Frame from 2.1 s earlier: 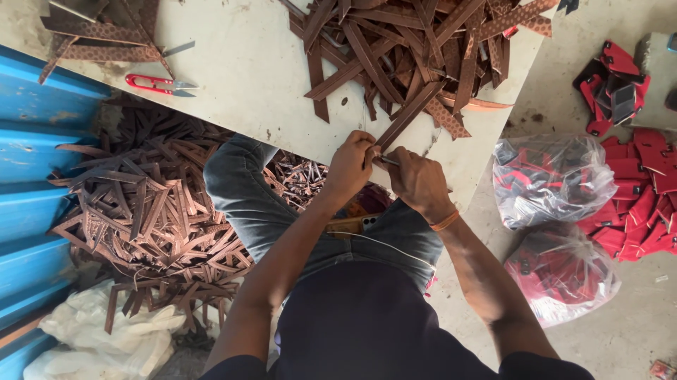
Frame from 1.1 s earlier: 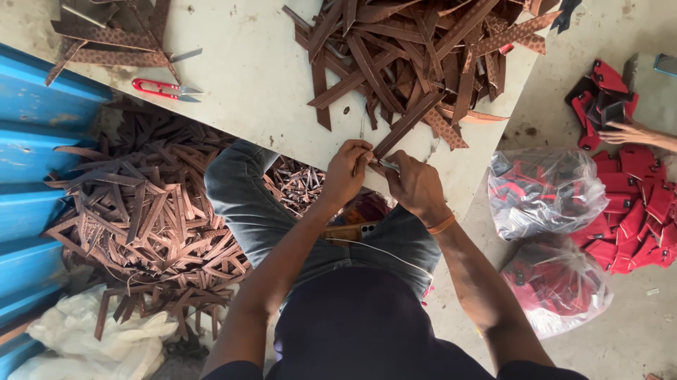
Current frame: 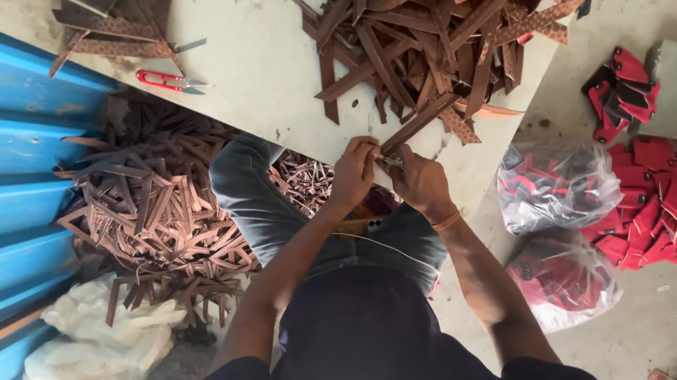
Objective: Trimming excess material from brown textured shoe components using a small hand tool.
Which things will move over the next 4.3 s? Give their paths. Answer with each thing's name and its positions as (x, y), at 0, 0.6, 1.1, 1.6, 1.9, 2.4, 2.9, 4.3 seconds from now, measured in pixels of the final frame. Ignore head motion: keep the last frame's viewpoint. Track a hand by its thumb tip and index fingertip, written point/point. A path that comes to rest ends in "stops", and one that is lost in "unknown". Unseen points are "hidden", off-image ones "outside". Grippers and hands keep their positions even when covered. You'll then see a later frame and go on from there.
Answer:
small metal thread snips: (392, 163) (387, 153) (382, 157) (380, 154) (384, 157) (382, 160) (379, 156) hidden
brown V-shaped sandal strap: (407, 132) (402, 125) (400, 130) (398, 129) (394, 128) (397, 131) (398, 132) (154, 184)
left hand: (372, 150)/(376, 146) (366, 145)/(370, 142) (361, 139)/(364, 140) (356, 138)/(363, 141) (361, 147)/(359, 144) (357, 142)/(354, 142) (353, 138)/(353, 143) (183, 207)/(192, 206)
right hand: (394, 164)/(398, 153) (388, 154)/(394, 145) (382, 162)/(393, 139) (377, 157)/(387, 141) (380, 160)/(390, 141) (376, 163)/(388, 145) (373, 159)/(388, 139) (397, 99)/(398, 89)

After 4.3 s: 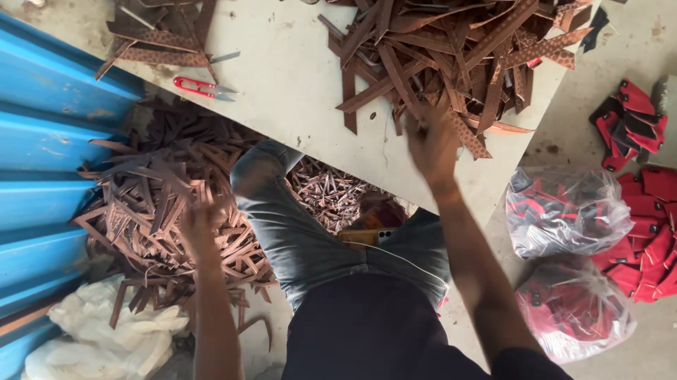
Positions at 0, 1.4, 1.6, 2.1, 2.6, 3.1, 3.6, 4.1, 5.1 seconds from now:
small metal thread snips: hidden (435, 176) (437, 174) (447, 171) (437, 169) (419, 174) (409, 172) (413, 169) (406, 168)
brown V-shaped sandal strap: (400, 79) (421, 134) (420, 138) (424, 139) (419, 138) (423, 137) (422, 137) stops
left hand: (199, 206)/(207, 206) (398, 158)/(398, 153) (400, 177)/(401, 165) (406, 170)/(401, 163) (399, 168)/(397, 164) (391, 170)/(392, 162) (394, 166)/(393, 163) (391, 160)/(390, 161) (389, 158)/(386, 161)
right hand: (413, 116)/(414, 106) (428, 173)/(427, 168) (427, 171)/(431, 171) (431, 167)/(432, 177) (420, 173)/(426, 161) (415, 176)/(420, 162) (411, 172)/(411, 166) (411, 174)/(416, 164) (404, 170)/(413, 167)

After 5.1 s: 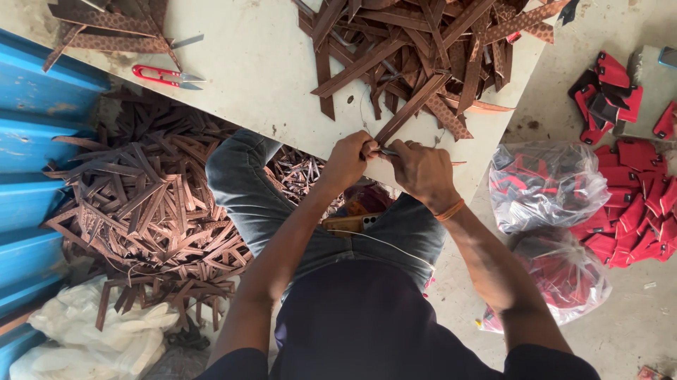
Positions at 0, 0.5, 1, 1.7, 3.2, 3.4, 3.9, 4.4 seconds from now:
small metal thread snips: (390, 153) (391, 153) (388, 155) (386, 151) (380, 148) (380, 150) (376, 151) (385, 151)
left hand: (372, 144)/(370, 147) (369, 149)/(369, 149) (364, 156)/(363, 144) (361, 150)/(360, 146) (358, 141)/(353, 139) (353, 133)/(353, 138) (353, 130)/(351, 139) (329, 134)/(339, 138)
right hand: (388, 156)/(397, 152) (389, 154)/(398, 150) (386, 158)/(392, 150) (386, 154)/(391, 150) (378, 149)/(384, 144) (378, 154)/(390, 140) (374, 157)/(386, 143) (374, 160)/(390, 144)

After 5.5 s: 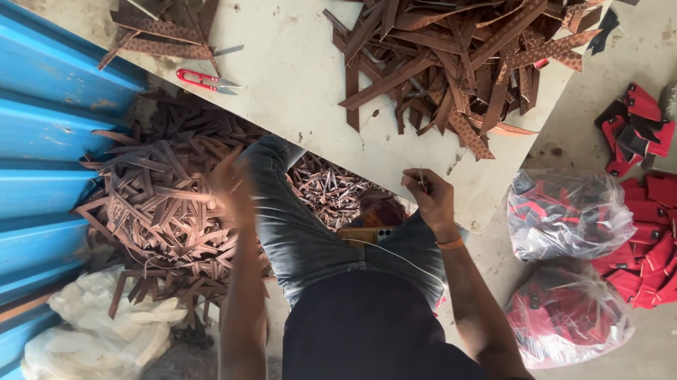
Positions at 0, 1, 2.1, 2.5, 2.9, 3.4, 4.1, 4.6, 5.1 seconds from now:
small metal thread snips: (423, 184) (437, 178) (418, 233) (435, 166) (424, 169) (427, 170) (411, 164) (418, 162) (409, 161)
brown V-shaped sandal strap: (352, 82) (332, 118) (426, 144) (424, 130) (423, 131) (424, 129) (423, 125) stops
left hand: (247, 167)/(236, 159) (338, 147)/(343, 126) (406, 160)/(408, 148) (397, 159)/(400, 149) (404, 171)/(403, 156) (397, 155)/(399, 154) (397, 158)/(395, 154) (389, 148)/(390, 146) (389, 147)/(389, 147)
right hand: (405, 180)/(406, 175) (425, 175)/(420, 169) (397, 238)/(395, 244) (428, 168)/(435, 157) (410, 170)/(407, 173) (418, 172)/(425, 156) (410, 165)/(408, 157) (413, 165)/(418, 156) (410, 163)/(413, 161)

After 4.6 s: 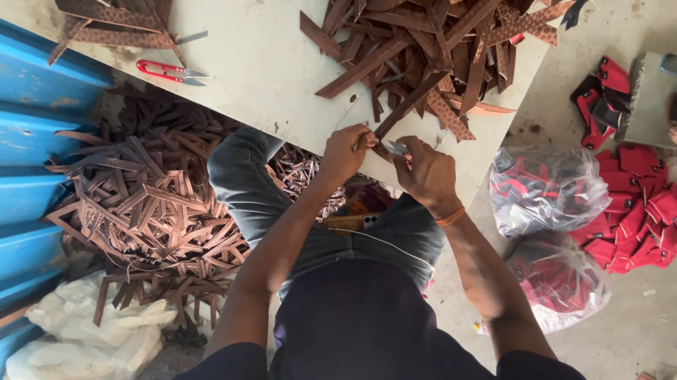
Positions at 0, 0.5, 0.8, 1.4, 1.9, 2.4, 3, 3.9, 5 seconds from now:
small metal thread snips: (399, 150) (390, 149) (391, 147) (388, 148) (384, 150) (383, 151) (383, 153) (371, 149) (370, 149)
brown V-shaped sandal strap: (400, 112) (399, 110) (399, 111) (399, 114) (398, 114) (391, 112) (388, 119) stops
left hand: (369, 137)/(371, 135) (369, 136)/(370, 136) (369, 137)/(370, 138) (369, 137)/(369, 139) (367, 133)/(370, 137) (359, 140)/(360, 138) (356, 144)/(356, 140) (353, 140)/(350, 138) (349, 138)/(350, 142)
right hand: (395, 153)/(399, 144) (391, 151)/(394, 150) (390, 152)/(399, 148) (388, 154)/(398, 153) (385, 155)/(392, 152) (380, 154)/(391, 145) (380, 155)/(390, 150) (372, 154)/(383, 147) (370, 154)/(378, 147)

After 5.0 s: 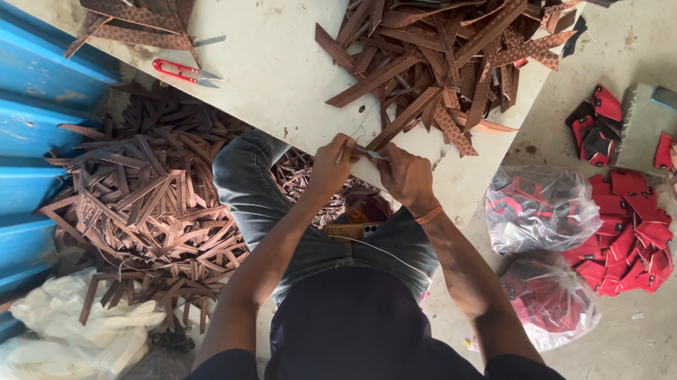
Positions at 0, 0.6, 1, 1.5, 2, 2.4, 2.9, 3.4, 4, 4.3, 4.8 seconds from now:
small metal thread snips: (376, 155) (378, 159) (392, 165) (419, 185) (374, 193) (460, 67) (445, 75) (398, 220) (422, 159) (414, 170) (406, 168)
brown V-shaped sandal strap: (395, 127) (395, 129) (395, 134) (421, 148) (276, 193) hidden hidden hidden hidden hidden hidden
brown V-shaped sandal strap: hidden hidden hidden hidden hidden hidden (433, 62) (407, 139) (405, 124) (409, 130) (416, 133)
left hand: (354, 143)/(355, 148) (354, 137)/(356, 146) (345, 140)/(353, 146) (308, 184)/(309, 194) (234, 191)/(251, 191) (264, 199)/(272, 194) (364, 179)/(372, 182) (398, 166)/(398, 160) (389, 165)/(388, 153) (396, 174)/(389, 157) (388, 155)/(387, 156)
right hand: (375, 160)/(383, 154) (377, 163)/(386, 154) (376, 166)/(390, 157) (404, 186)/(408, 176) (362, 195)/(361, 182) (456, 72)/(470, 59) (437, 83)/(447, 76) (383, 222)/(383, 218) (418, 161)/(426, 156) (395, 172)/(396, 169) (404, 170)/(410, 158)

